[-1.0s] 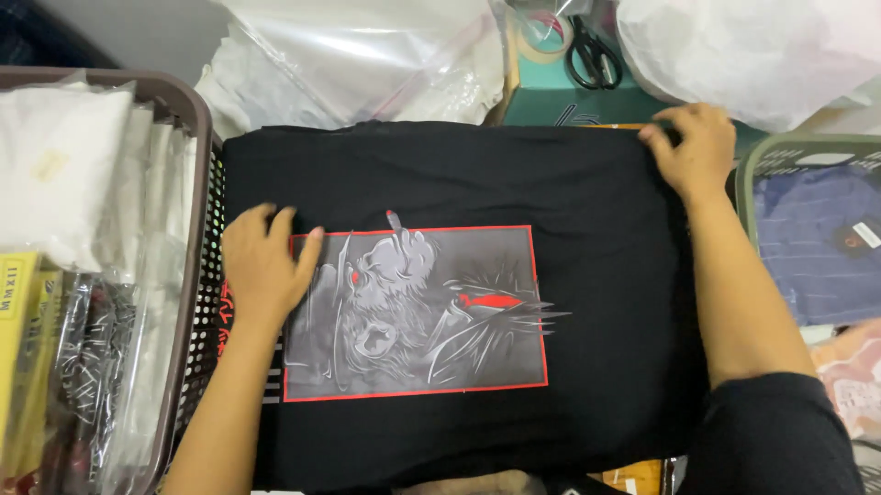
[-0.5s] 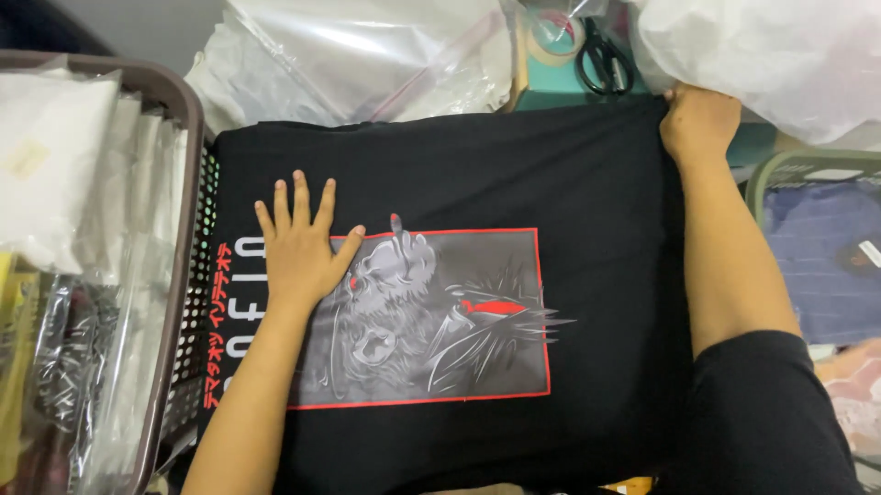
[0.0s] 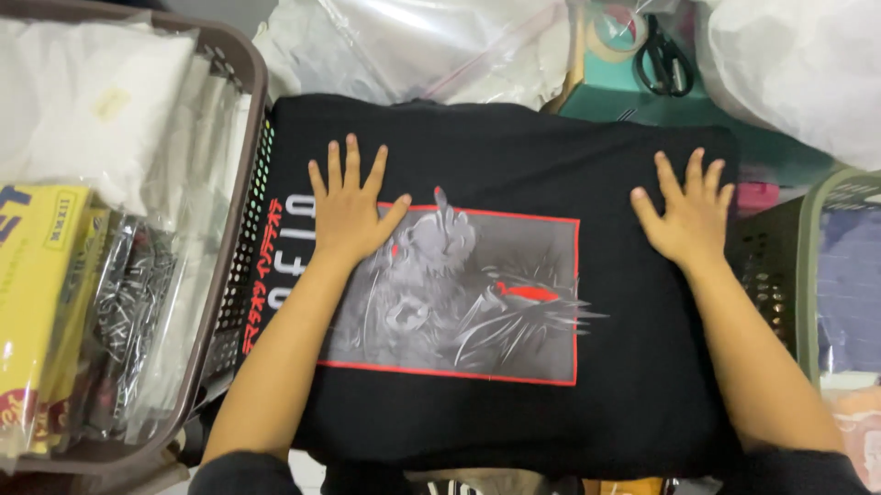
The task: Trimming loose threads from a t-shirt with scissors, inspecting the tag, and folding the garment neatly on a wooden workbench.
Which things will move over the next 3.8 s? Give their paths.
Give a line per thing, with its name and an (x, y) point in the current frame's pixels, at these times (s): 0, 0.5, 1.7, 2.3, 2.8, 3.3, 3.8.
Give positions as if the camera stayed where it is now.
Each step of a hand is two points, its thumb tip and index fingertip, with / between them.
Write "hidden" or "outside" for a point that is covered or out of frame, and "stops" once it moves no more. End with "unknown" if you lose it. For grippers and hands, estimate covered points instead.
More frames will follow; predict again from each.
black t-shirt with gorilla print: (489, 289) (479, 307) (463, 321) (465, 325) (465, 308) stops
left hand: (407, 200)/(382, 147) (392, 220)/(376, 192) (233, 449)/(198, 442) (241, 474)/(178, 461) (464, 447)/(465, 385) (461, 438)/(462, 377) (461, 436)/(462, 375)
right hand: (640, 188)/(664, 151) (659, 194)/(688, 158) (800, 494)/outside (851, 487)/(862, 487) (484, 420)/(491, 375) (484, 417)/(491, 378) (485, 414)/(486, 384)

